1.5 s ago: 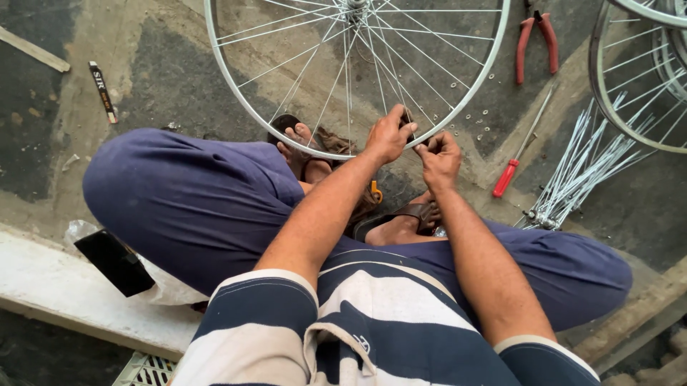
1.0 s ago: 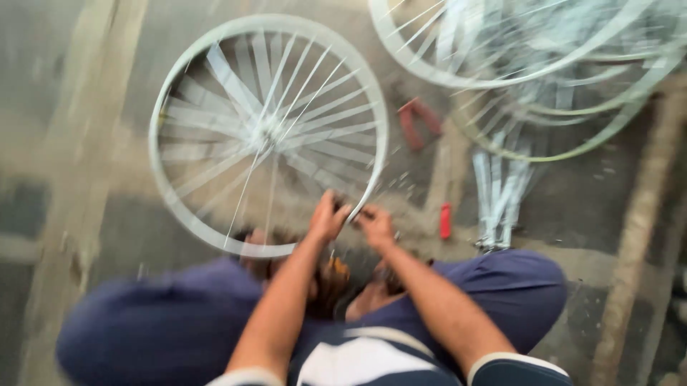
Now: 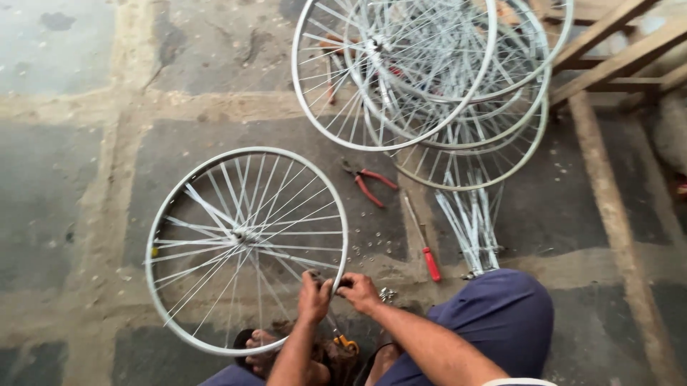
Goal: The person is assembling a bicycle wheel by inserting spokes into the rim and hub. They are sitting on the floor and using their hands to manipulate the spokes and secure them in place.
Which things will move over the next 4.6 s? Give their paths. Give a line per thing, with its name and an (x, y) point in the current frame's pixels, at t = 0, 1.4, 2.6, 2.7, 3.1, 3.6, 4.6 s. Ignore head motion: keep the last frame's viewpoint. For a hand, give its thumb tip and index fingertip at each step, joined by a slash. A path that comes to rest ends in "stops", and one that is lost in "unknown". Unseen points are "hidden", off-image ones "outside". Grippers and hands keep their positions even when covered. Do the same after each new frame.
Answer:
left hand: (329, 282)/(316, 272) (334, 281)/(315, 275) (242, 265)/(235, 259) (265, 263)/(260, 266) (260, 249)/(263, 248) (293, 294)/(260, 278) (327, 278)/(320, 278)
right hand: (339, 288)/(336, 283) (340, 293)/(341, 283) (341, 272)/(347, 269) (339, 275)/(346, 269) (340, 273)/(347, 265) (340, 262)/(346, 248) (383, 295)/(384, 287)

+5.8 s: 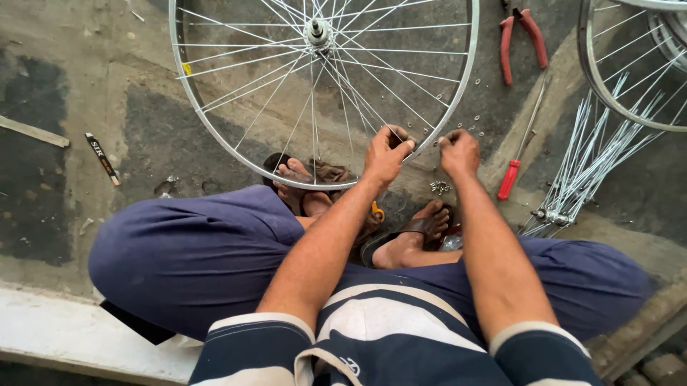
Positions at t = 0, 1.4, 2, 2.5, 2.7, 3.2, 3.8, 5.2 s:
right hand: (441, 137)/(448, 137) (420, 145)/(418, 140) (428, 154)/(429, 146) (419, 152)/(430, 152) (421, 152)/(433, 154) (425, 148)/(435, 149) (417, 152)/(418, 145) (412, 155)/(414, 148)

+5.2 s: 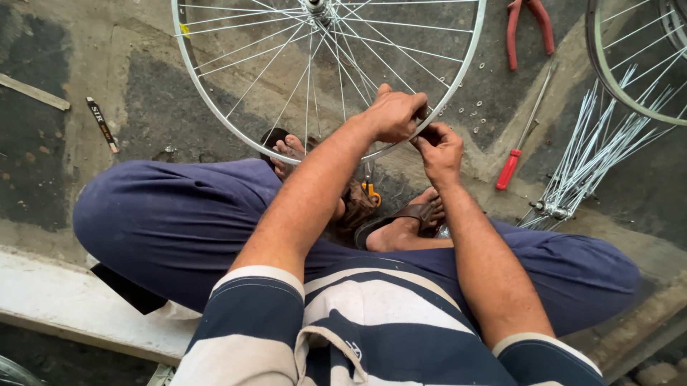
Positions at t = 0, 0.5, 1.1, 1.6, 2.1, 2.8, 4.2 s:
silver spoked bicycle wheel with yellow sticker: (322, 11) (324, 14) (324, 15) (322, 14) (326, 30) (328, 22) (322, 2)
left hand: (413, 122)/(420, 114) (414, 119)/(420, 112) (410, 120)/(424, 110) (420, 121)/(421, 109) (392, 128)/(382, 126) (408, 122)/(402, 112) (409, 113)/(413, 107)
right hand: (416, 136)/(418, 130) (416, 136)/(421, 125) (415, 135)/(420, 125) (429, 132)/(422, 124) (430, 117)/(434, 108) (434, 167)/(432, 161) (447, 111)/(448, 112)

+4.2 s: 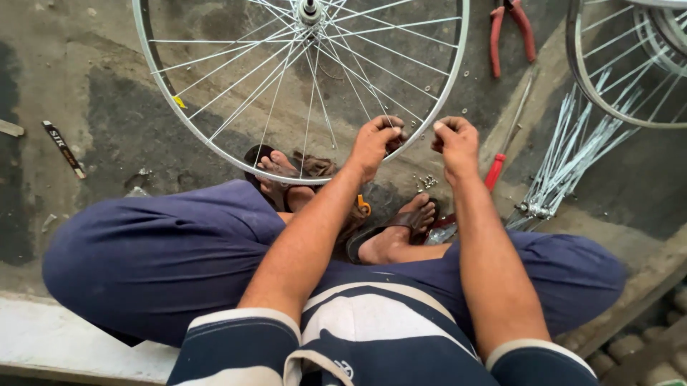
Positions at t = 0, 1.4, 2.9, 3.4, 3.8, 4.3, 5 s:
silver spoked bicycle wheel with yellow sticker: (305, 17) (308, 31) (304, 8) (310, 16) (309, 21) (311, 15) (316, 10)
left hand: (398, 130)/(402, 123) (403, 126)/(401, 120) (402, 127)/(387, 111) (404, 128)/(388, 105) (403, 124)/(386, 101) (405, 124)/(384, 100) (411, 126)/(395, 101)
right hand: (436, 125)/(437, 125) (418, 148)/(420, 139) (410, 142)/(412, 134) (409, 140)/(410, 130) (407, 137)/(406, 127) (408, 138)/(408, 128) (410, 140)/(414, 131)

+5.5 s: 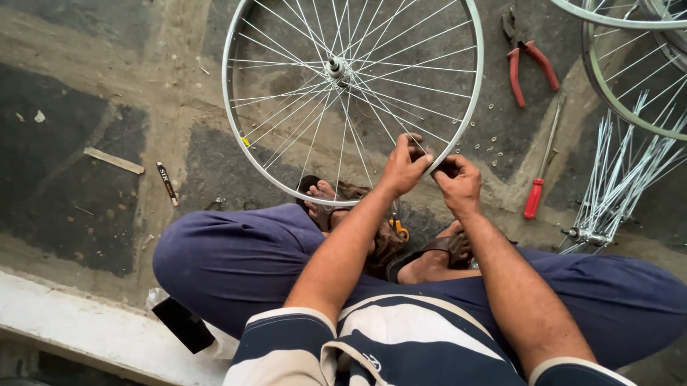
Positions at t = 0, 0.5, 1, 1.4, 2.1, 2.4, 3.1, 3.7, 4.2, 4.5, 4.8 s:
silver spoked bicycle wheel with yellow sticker: (346, 75) (344, 79) (342, 74) (336, 75) (333, 103) (350, 88) (355, 81) (362, 74) stops
left hand: (433, 151)/(419, 136) (321, 108)/(315, 98) (330, 110)/(330, 111) (350, 98)/(334, 90) (355, 107)/(353, 105) (350, 127)/(360, 129) (362, 137)/(359, 131) (368, 130)/(371, 129) (372, 129)/(371, 129) (376, 127)/(368, 126) (372, 132)/(371, 130)
right hand: (437, 168)/(439, 160) (442, 154)/(450, 150) (440, 151)/(448, 147) (429, 153)/(440, 148) (419, 165)/(435, 156) (449, 141)/(467, 127) (354, 100)/(381, 63) outside (271, 100)/(266, 96) (258, 112)/(242, 75) (305, 49)/(288, 38)

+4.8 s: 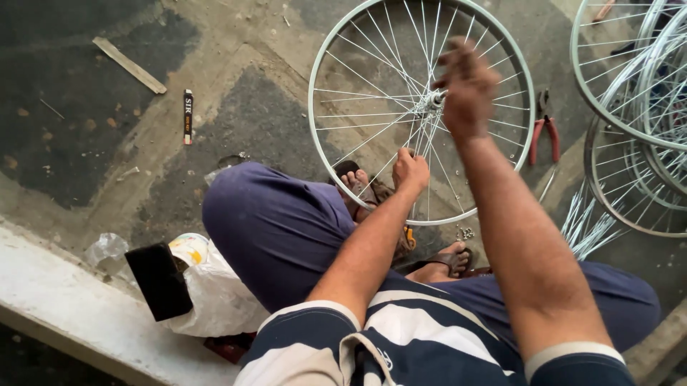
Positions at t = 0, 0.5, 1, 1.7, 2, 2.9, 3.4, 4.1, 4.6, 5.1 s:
silver spoked bicycle wheel with yellow sticker: (427, 105) (426, 106) (429, 107) (428, 108) (428, 108) (422, 103) (427, 105) (412, 95) (405, 92) (402, 98)
left hand: (417, 156)/(411, 154) (422, 159)/(414, 154) (421, 157)/(418, 155) (424, 160)/(405, 142) (445, 168)/(427, 149) (466, 200)/(452, 188) (471, 193)/(458, 182) (469, 181)/(460, 180) (465, 176)/(455, 172) (466, 177)/(456, 174)
right hand: (452, 64)/(444, 48) (366, 132)/(357, 110) (433, 145)/(436, 139) (427, 168)/(435, 158) (455, 200)/(448, 197) (489, 200)/(492, 197) (487, 190)/(486, 187) (461, 231)/(454, 222) (448, 233)/(449, 233) (470, 206)/(470, 206)

